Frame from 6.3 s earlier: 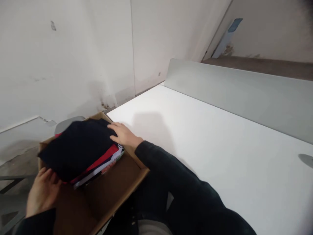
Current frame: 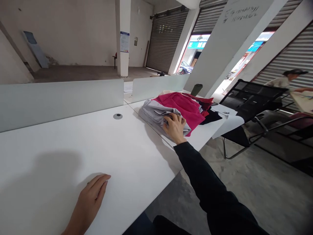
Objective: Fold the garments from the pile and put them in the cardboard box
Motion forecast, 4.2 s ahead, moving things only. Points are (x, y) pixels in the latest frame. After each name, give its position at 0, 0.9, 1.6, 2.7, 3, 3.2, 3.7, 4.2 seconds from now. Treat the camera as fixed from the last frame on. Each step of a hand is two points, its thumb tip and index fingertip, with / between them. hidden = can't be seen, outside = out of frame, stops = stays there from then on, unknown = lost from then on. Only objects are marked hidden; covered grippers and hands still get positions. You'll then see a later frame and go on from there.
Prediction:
light grey button-up shirt: (159, 116) (141, 147) (137, 151) hidden hidden hidden outside (175, 216)
left hand: (107, 183)/(111, 177) (104, 178)/(108, 174) (113, 177)/(115, 168) unknown
right hand: (165, 123)/(164, 117) (147, 126)/(148, 130) (144, 145)/(145, 144) unknown

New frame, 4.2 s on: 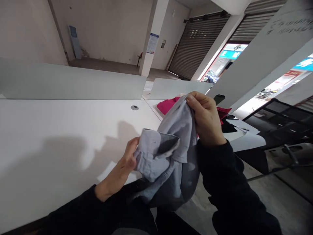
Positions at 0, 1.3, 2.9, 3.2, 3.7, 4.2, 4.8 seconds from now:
light grey button-up shirt: (171, 157) (122, 182) hidden (99, 149) (100, 147) (100, 145) (100, 149)
left hand: (140, 150)/(147, 139) (101, 131)/(106, 132) unknown
right hand: (184, 96)/(184, 107) (121, 155)/(113, 134) unknown

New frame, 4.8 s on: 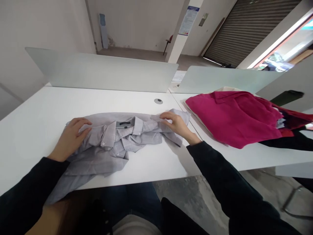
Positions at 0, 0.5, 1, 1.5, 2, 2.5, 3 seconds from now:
left hand: (89, 127)/(90, 124) (88, 136)/(90, 135) unknown
right hand: (162, 121)/(159, 118) (160, 126)/(159, 128) (159, 129)/(155, 130) (160, 131)/(160, 133) (176, 111)/(170, 112) (182, 108)/(178, 109) (159, 132)/(152, 132)

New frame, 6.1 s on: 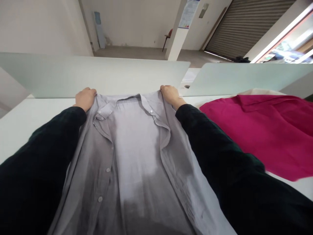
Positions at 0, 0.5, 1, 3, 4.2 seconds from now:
light grey button-up shirt: (137, 163) (134, 159) (133, 157) hidden (130, 176)
right hand: (163, 90)/(162, 91) (157, 93)/(157, 94) (155, 96)/(155, 95) outside outside

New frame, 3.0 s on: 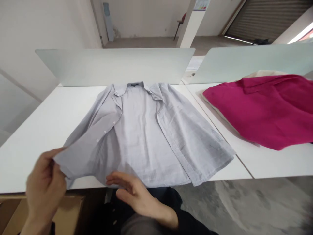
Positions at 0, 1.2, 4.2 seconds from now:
right hand: (115, 193)/(109, 176) (145, 169)/(135, 162) (137, 115)/(138, 106)

